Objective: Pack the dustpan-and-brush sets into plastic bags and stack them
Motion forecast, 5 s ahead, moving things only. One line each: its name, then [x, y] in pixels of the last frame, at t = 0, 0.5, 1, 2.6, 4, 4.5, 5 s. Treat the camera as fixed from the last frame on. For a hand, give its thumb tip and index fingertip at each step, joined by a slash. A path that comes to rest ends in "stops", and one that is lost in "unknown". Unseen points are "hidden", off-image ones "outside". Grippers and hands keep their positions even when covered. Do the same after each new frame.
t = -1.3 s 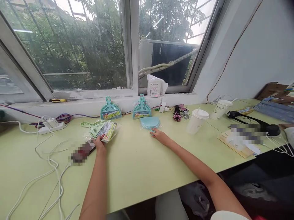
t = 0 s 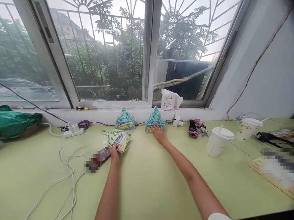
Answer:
light green dustpan: [118, 139] [111, 140] [115, 139] [142, 141] [153, 148] [152, 146] [150, 148]
small green brush with gray bristles: [119, 139] [112, 140] [116, 138] [143, 141] [154, 147] [153, 145] hidden
colorful paper label card: [124, 142] [118, 142] [120, 141] [149, 148] [162, 149] [159, 149] [188, 147]
clear plastic bag: [120, 141] [114, 141] [117, 141] [139, 141] [95, 138] [91, 149] [91, 149]
left hand: [117, 146]/[112, 143] [112, 147]/[108, 146] [114, 146]/[109, 144] [140, 149]/[139, 146] [93, 142]/[86, 144] [139, 142]/[139, 141] unknown
right hand: [153, 132]/[150, 127] [131, 137]/[129, 137] [127, 131]/[126, 127] [153, 147]/[153, 150] [162, 148]/[163, 146] [160, 149]/[161, 147] [179, 141]/[174, 146]

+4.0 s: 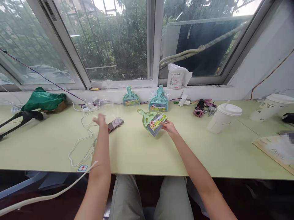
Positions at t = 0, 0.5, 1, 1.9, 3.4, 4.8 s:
light green dustpan: [153, 122] [151, 120] [149, 121] [146, 124] [164, 129] [145, 121]
small green brush with gray bristles: [153, 121] [152, 119] hidden hidden [164, 129] [146, 121]
colorful paper label card: [158, 122] [156, 122] [185, 122] [189, 119] [189, 119] [165, 122]
clear plastic bag: [104, 112] [100, 118] stops
left hand: [102, 114]/[98, 116] [139, 115]/[139, 115] unknown
right hand: [160, 122]/[162, 121] [158, 122]/[159, 121] [178, 118]/[174, 122] unknown

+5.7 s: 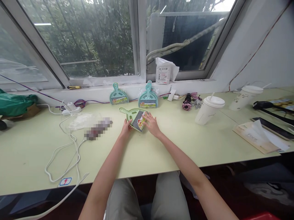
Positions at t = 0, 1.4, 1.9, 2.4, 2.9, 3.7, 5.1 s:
light green dustpan: [136, 119] [144, 118] [144, 117] [147, 122] [142, 121] [142, 116] [145, 113]
small green brush with gray bristles: [137, 119] [144, 117] [144, 116] [147, 122] [142, 120] [142, 116] [145, 112]
colorful paper label card: [143, 120] [149, 119] [149, 118] [152, 121] [146, 121] [146, 119] [149, 116]
clear plastic bag: [84, 121] [84, 121] [100, 117] [124, 118] [122, 115] [120, 110] [139, 112]
left hand: [133, 120]/[131, 118] [101, 118]/[99, 115] [100, 117]/[101, 114] [124, 121]/[126, 121] [128, 120]/[129, 117] [122, 115]/[118, 114] [144, 122]/[146, 118]
right hand: [144, 121]/[143, 115] [149, 121]/[150, 118] [149, 120]/[151, 117] [154, 123]/[153, 119] [148, 122]/[148, 119] [145, 121]/[147, 119] [148, 119]/[150, 116]

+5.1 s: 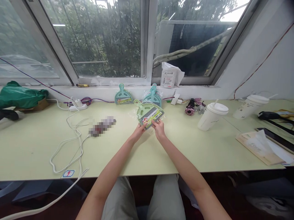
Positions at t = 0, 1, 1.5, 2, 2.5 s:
light green dustpan: [148, 114] [138, 119] [143, 121] [146, 116] [128, 111]
small green brush with gray bristles: [149, 113] [138, 117] [143, 120] [146, 116] [128, 111]
colorful paper label card: [153, 117] [140, 122] [145, 127] [145, 123] [129, 116]
clear plastic bag: [144, 112] [137, 119] [144, 123] [145, 118] [127, 112]
left hand: [148, 123]/[149, 119] [135, 123]/[136, 120] [140, 127]/[141, 123] [140, 128]/[134, 115] [122, 118]/[116, 114]
right hand: [152, 120]/[153, 118] [152, 123]/[150, 118] [152, 122]/[153, 118] [153, 122]/[156, 117] [138, 114]/[137, 112]

